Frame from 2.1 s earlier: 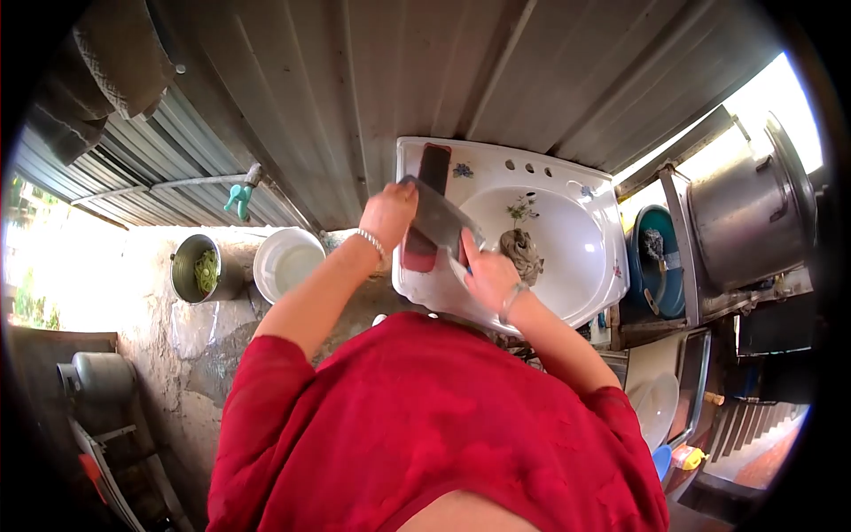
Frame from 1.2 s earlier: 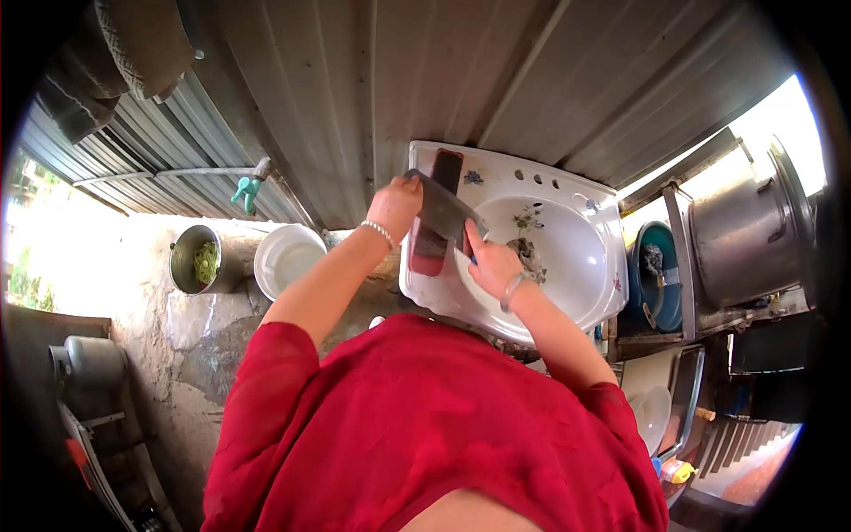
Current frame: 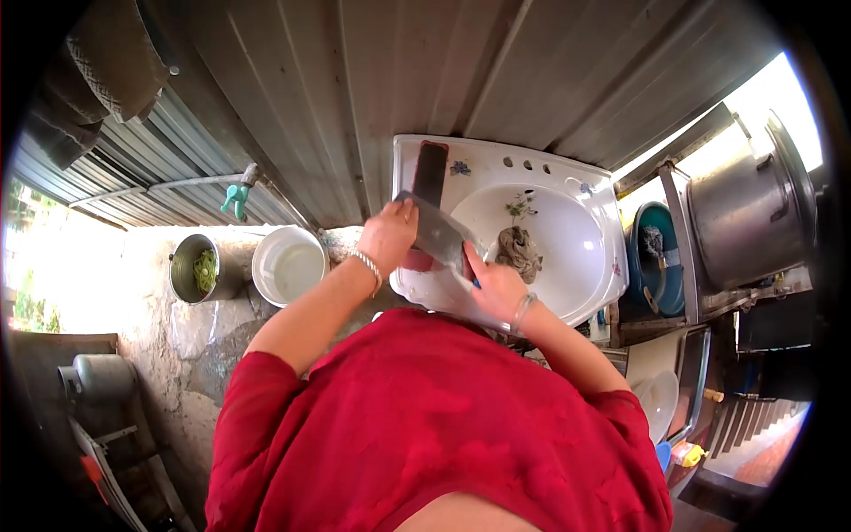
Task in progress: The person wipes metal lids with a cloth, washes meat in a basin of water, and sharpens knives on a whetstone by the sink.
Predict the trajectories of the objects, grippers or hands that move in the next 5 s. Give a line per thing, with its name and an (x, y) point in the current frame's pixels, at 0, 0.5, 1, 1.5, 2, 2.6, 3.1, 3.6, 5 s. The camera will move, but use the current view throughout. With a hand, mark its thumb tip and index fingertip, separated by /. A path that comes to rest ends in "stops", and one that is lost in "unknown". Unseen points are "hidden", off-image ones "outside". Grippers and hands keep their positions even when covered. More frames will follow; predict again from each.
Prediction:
cleaver with blue handle: (440, 235) (446, 218) (451, 201) (456, 196) (454, 207) (451, 223) (454, 210) (456, 201) (419, 198)
left hand: (402, 225)/(412, 203) (408, 207)/(414, 191) (416, 192)/(423, 176) (423, 186)/(429, 172) (422, 207)/(429, 190) (421, 218)/(430, 200) (424, 200)/(434, 188) (416, 195)/(432, 184) (385, 207)/(390, 191)
right hand: (478, 281)/(470, 239) (474, 267)/(470, 223) (475, 258)/(476, 215) (478, 258)/(481, 215) (484, 265)/(482, 222) (479, 281)/(480, 235) (482, 265)/(484, 222) (480, 259)/(483, 216) (460, 247)/(448, 204)

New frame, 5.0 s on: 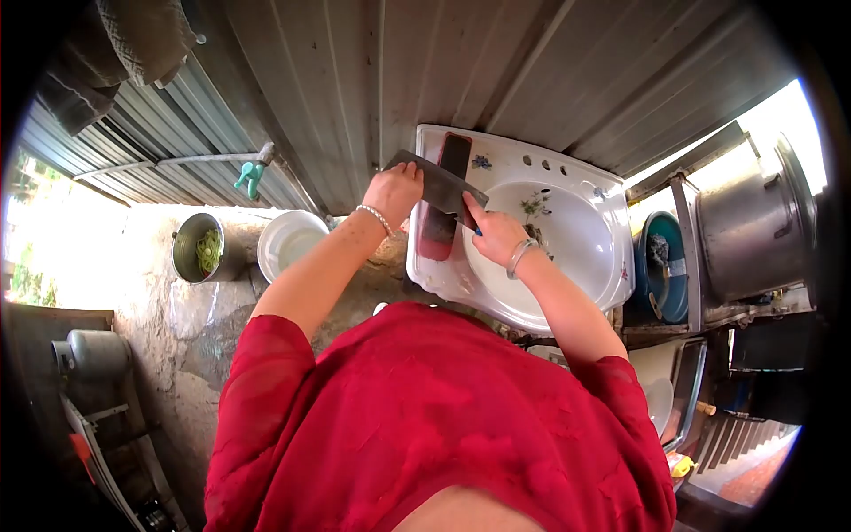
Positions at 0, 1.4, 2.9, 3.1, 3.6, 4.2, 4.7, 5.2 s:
cleaver with blue handle: (443, 188) (468, 208) (459, 204) (455, 207) (418, 216) (405, 206) (429, 209) (437, 209)
translucent white plastic basin: (657, 406) (657, 406) (622, 435) (600, 428) (609, 284) (605, 238) (571, 244) (565, 247)
left hand: (408, 194)/(414, 178) (465, 249)/(469, 255) (453, 249)/(447, 251) (441, 253)/(435, 257) (404, 265)/(400, 270) (395, 260)/(392, 264) (415, 261)/(411, 266) (420, 244)/(422, 261)
right hand: (480, 239)/(471, 196) (559, 310)/(562, 295) (588, 473)/(587, 472) (572, 482)/(574, 477) (614, 372)/(615, 352) (627, 304)/(626, 298) (623, 296)/(632, 280) (547, 236)/(535, 242)

